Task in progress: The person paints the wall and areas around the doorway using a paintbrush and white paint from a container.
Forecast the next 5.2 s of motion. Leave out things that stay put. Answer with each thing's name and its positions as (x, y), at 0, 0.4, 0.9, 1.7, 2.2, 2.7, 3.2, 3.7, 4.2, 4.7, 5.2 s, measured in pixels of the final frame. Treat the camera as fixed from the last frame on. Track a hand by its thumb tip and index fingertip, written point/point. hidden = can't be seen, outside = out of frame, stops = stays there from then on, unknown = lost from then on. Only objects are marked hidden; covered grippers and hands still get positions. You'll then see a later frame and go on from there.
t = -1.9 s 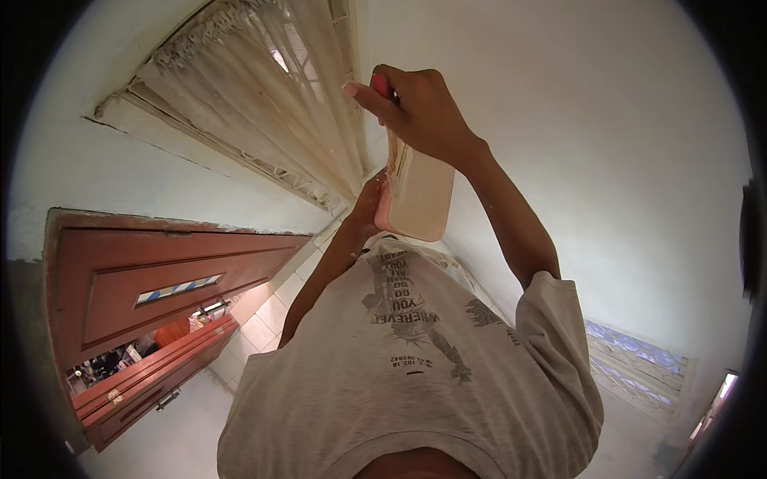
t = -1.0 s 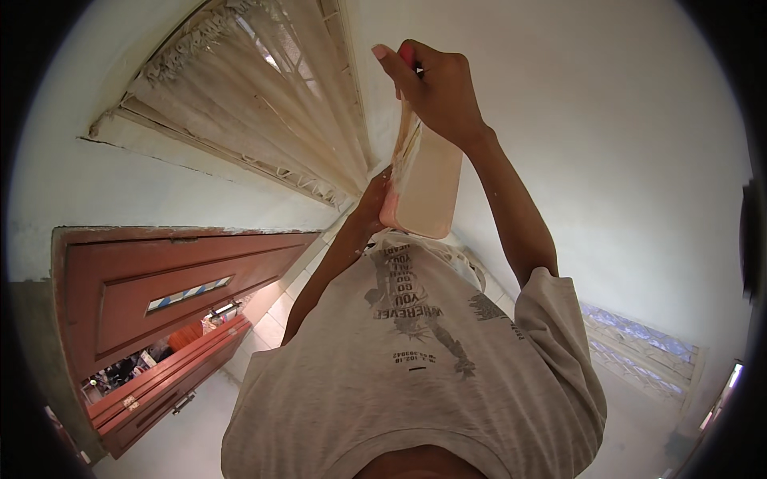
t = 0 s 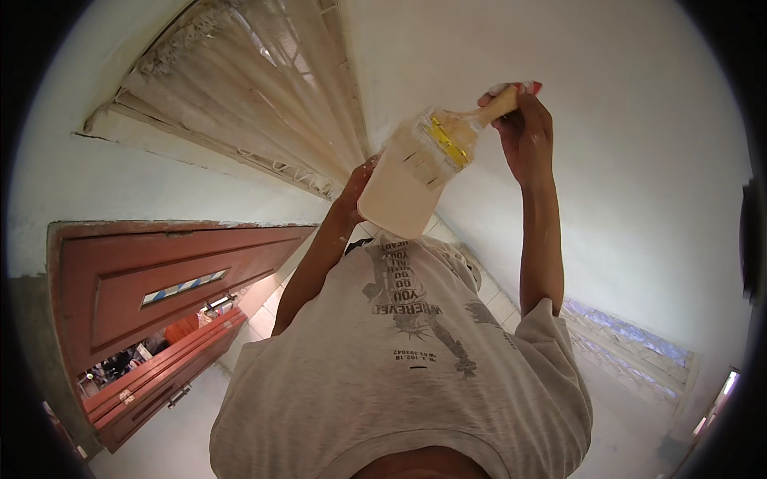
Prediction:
wooden paintbrush with red tip: (461, 129) (437, 132) (409, 130) (415, 110) (424, 85) (476, 113) (434, 107) (445, 77) (497, 12) hidden hidden
pink rectangular paint container: (403, 189) (410, 199) (419, 198) (418, 197) (419, 197) (407, 179) (424, 194) (415, 198) (359, 150) (336, 159) (322, 163)
left hand: (380, 156)/(405, 151) (390, 167)/(413, 159) (399, 168)/(420, 166) (396, 166)/(415, 165) (399, 171)/(414, 172) (377, 156)/(400, 155) (399, 170)/(419, 168) (391, 178)/(403, 180) (330, 147)/(366, 133) (308, 172)/(336, 149) (292, 179)/(313, 159)
right hand: (530, 86)/(499, 91) (440, 55)/(432, 85) (394, 64)/(394, 92) (427, 39)/(411, 65) (457, 30)/(438, 45) (526, 95)/(507, 94) (479, 58)/(458, 70) (508, 61)/(487, 59) (526, 52)/(510, 39) unknown

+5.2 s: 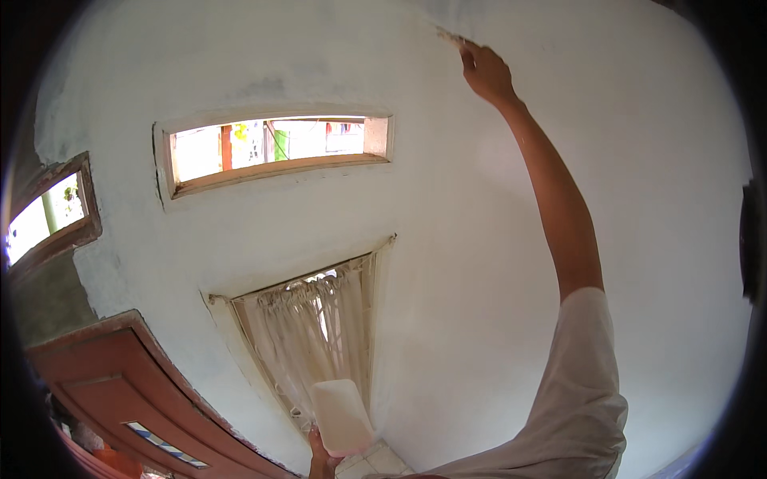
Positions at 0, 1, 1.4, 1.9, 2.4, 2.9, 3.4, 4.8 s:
wooden paintbrush with red tip: (457, 40) (458, 6) (417, 43) (467, 39) (417, 59) (428, 34) (424, 77) (401, 432)
pink rectangular paint container: (343, 417) (341, 409) (343, 407) (347, 403) (353, 403) (356, 403) (358, 402) (388, 435)
left hand: (316, 421)/(336, 412) (318, 408)/(338, 400) (318, 406)/(339, 400) (324, 402)/(343, 395) (326, 400)/(346, 393) (332, 401)/(353, 393) (332, 396)/(356, 391) (360, 427)/(383, 422)
right hand: (464, 52)/(463, 47) (463, 11)/(466, 12) (427, 52)/(431, 57) (482, 54)/(478, 46) (434, 76)/(440, 79) (441, 24)/(451, 26) (437, 99)/(440, 97) (426, 431)/(420, 429)

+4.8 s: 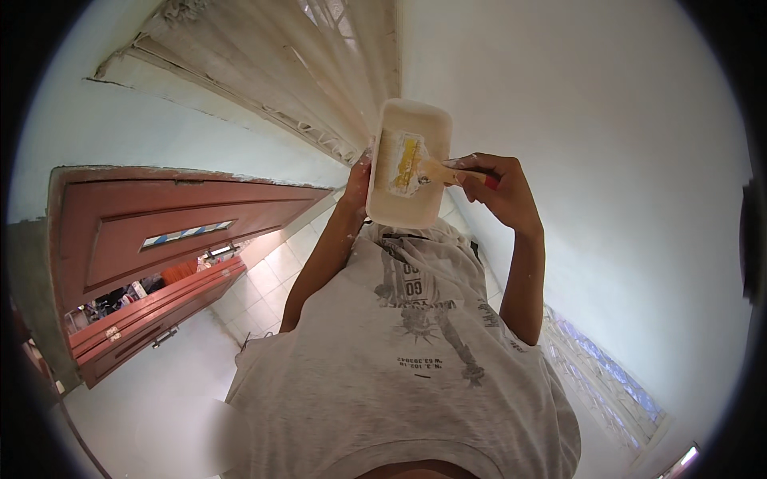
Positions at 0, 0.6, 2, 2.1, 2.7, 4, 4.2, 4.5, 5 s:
wooden paintbrush with red tip: (424, 170) (448, 171) (482, 137) (480, 138) (469, 162) (484, 168) (481, 179) (476, 169) (474, 172)
pink rectangular paint container: (409, 164) (422, 165) (430, 142) (430, 143) hidden (430, 168) (426, 167) (435, 173) (434, 165)
left hand: (370, 151)/(403, 142) (389, 152)/(415, 145) (399, 135)/(421, 124) (398, 136)/(422, 125) unknown
right hand: (461, 177)/(453, 168) (486, 179)/(478, 173) (516, 164)/(515, 147) (516, 164)/(514, 146) (505, 175)/(498, 156) (520, 188)/(517, 166) (522, 190)/(515, 168) (513, 178)/(502, 161) (506, 182)/(495, 172)

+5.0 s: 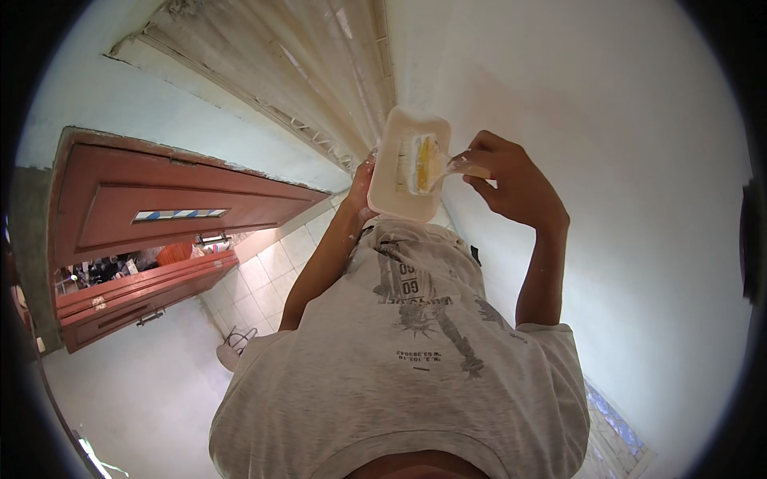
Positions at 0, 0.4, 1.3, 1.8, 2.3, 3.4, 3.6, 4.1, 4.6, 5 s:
wooden paintbrush with red tip: (436, 165) (431, 160) (443, 126) hidden hidden hidden hidden hidden hidden hidden
pink rectangular paint container: (409, 164) (413, 161) (380, 145) (355, 133) (342, 141) (323, 144) (321, 145) (315, 149) (320, 147) (338, 140)
left hand: (381, 151)/(409, 145) (384, 152)/(410, 144) (349, 147)/(372, 135) (325, 131)/(346, 120) (311, 142)/(337, 132) (292, 142)/(326, 129) (292, 142)/(324, 130) (286, 147)/(316, 132) (293, 143)/(324, 132) (304, 140)/(332, 130)
right hand: (469, 178)/(458, 167) (470, 177)/(458, 160) (469, 158)/(450, 149) unknown

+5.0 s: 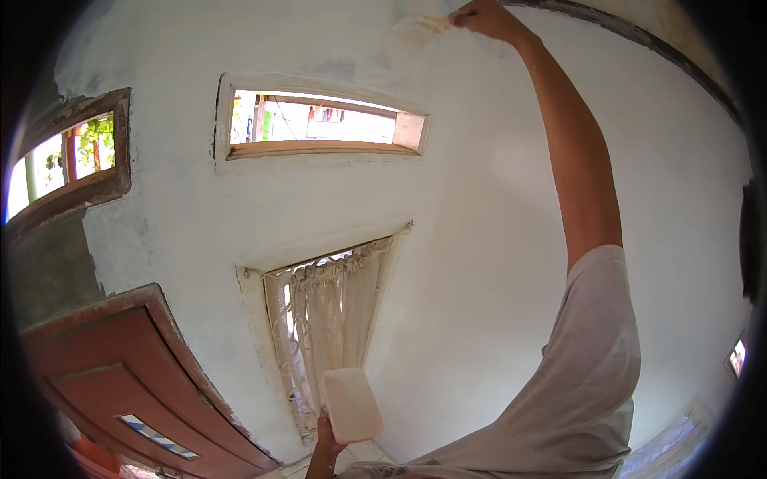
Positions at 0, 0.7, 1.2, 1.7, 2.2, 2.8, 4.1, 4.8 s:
wooden paintbrush with red tip: (431, 25) (429, 76) (455, 50) (445, 85) (428, 343) (434, 392) (461, 391) (441, 376)
pink rectangular paint container: (352, 405) (350, 401) (352, 395) (354, 392) (360, 402) (386, 418) (419, 408) (398, 396)
left hand: (325, 405)/(345, 398) (326, 399)/(346, 392) (329, 394)/(346, 387) (326, 392)/(345, 385) (332, 397)/(346, 389) (362, 417)/(377, 409) (398, 406)/(409, 398) (372, 396)/(388, 388)
right hand: (453, 25)/(459, 25) (441, 101)/(443, 100) (472, 51)/(477, 47) (456, 105)/(458, 101) (451, 353)/(446, 344) (456, 389)/(447, 388) (497, 369)/(479, 381) (470, 385)/(455, 385)

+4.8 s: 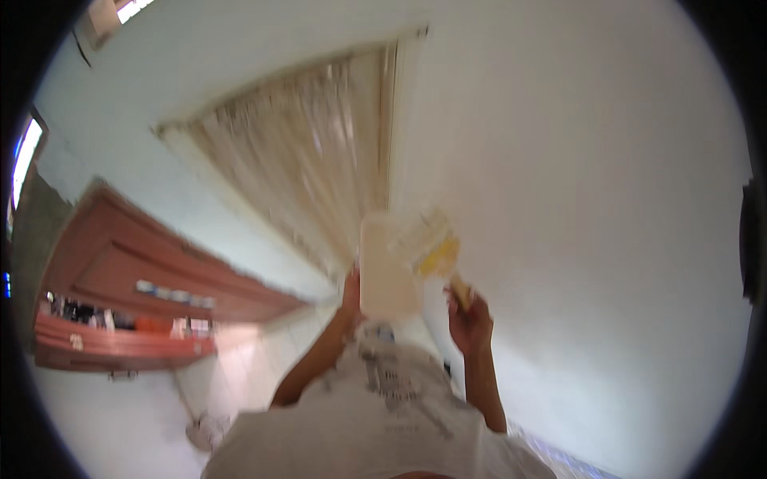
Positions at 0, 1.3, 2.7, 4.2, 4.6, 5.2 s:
wooden paintbrush with red tip: (442, 260) hidden hidden hidden outside (403, 272)
pink rectangular paint container: (389, 266) (350, 255) (354, 237) (363, 237) (362, 244) (384, 271)
left hand: (357, 260)/(380, 252) (323, 246)/(352, 239) (326, 231)/(351, 222) (333, 229)/(359, 222) (332, 235)/(357, 229) (354, 257)/(378, 254)

